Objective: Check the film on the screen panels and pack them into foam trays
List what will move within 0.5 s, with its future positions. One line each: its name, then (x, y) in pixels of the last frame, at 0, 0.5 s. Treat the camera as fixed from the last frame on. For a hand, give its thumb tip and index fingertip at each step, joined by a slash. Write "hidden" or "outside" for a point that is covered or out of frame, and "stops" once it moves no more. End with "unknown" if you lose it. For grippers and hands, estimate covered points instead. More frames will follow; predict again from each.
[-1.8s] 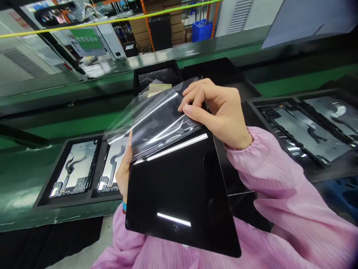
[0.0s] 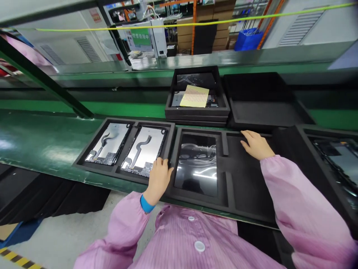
left hand: (172, 164)/(172, 156) (171, 179)/(169, 177)
right hand: (241, 140)/(239, 132) (244, 131)/(245, 130)

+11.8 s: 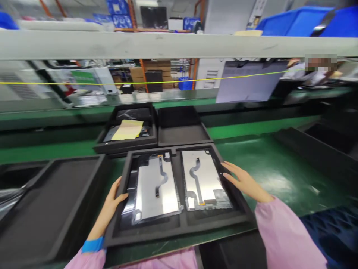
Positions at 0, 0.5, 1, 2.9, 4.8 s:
screen panel with clear film: (154, 187) (154, 187) (153, 187) (82, 264) (114, 198)
black foam tray: (179, 191) (181, 186) (176, 188) (174, 170) (174, 170)
left hand: (128, 190)/(123, 176) (122, 207)/(122, 185) (121, 206)/(120, 188) (33, 251)/(84, 216) (81, 228)/(88, 193)
right hand: (226, 172)/(224, 162) (196, 171)/(197, 163) (134, 162)/(139, 155) unknown

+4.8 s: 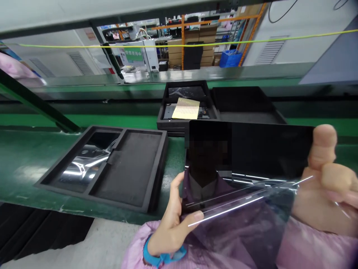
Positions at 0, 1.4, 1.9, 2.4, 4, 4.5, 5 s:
screen panel with clear film: (243, 191) (230, 178) (235, 181) (201, 169) (135, 168) stops
screen panel with clear film: hidden hidden hidden (232, 218) (255, 202) (270, 203) (224, 199)
right hand: (339, 174)/(321, 200) (230, 135)/(241, 145) (243, 135)/(249, 144) (217, 132)/(216, 127) (323, 147)/(288, 148) unknown

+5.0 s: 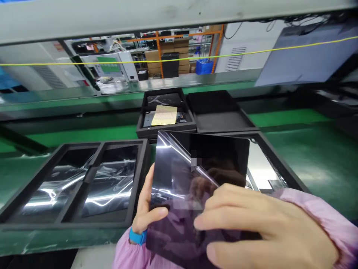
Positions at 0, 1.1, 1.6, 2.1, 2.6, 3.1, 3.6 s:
screen panel with clear film: (199, 194) (182, 186) (208, 180) (223, 176) (230, 178) (102, 140) (111, 177)
left hand: (167, 204)/(155, 164) (157, 172)/(150, 151) (165, 159)/(163, 141) (170, 159)/(166, 139) (174, 158)/(172, 141) (106, 179)/(92, 140) (125, 176)/(130, 158)
right hand: outside/(208, 257) (229, 203)/(228, 194) (224, 125)/(234, 138) (232, 127)/(239, 139) (222, 132)/(232, 142) (227, 144)/(225, 145) (223, 144)/(224, 140)

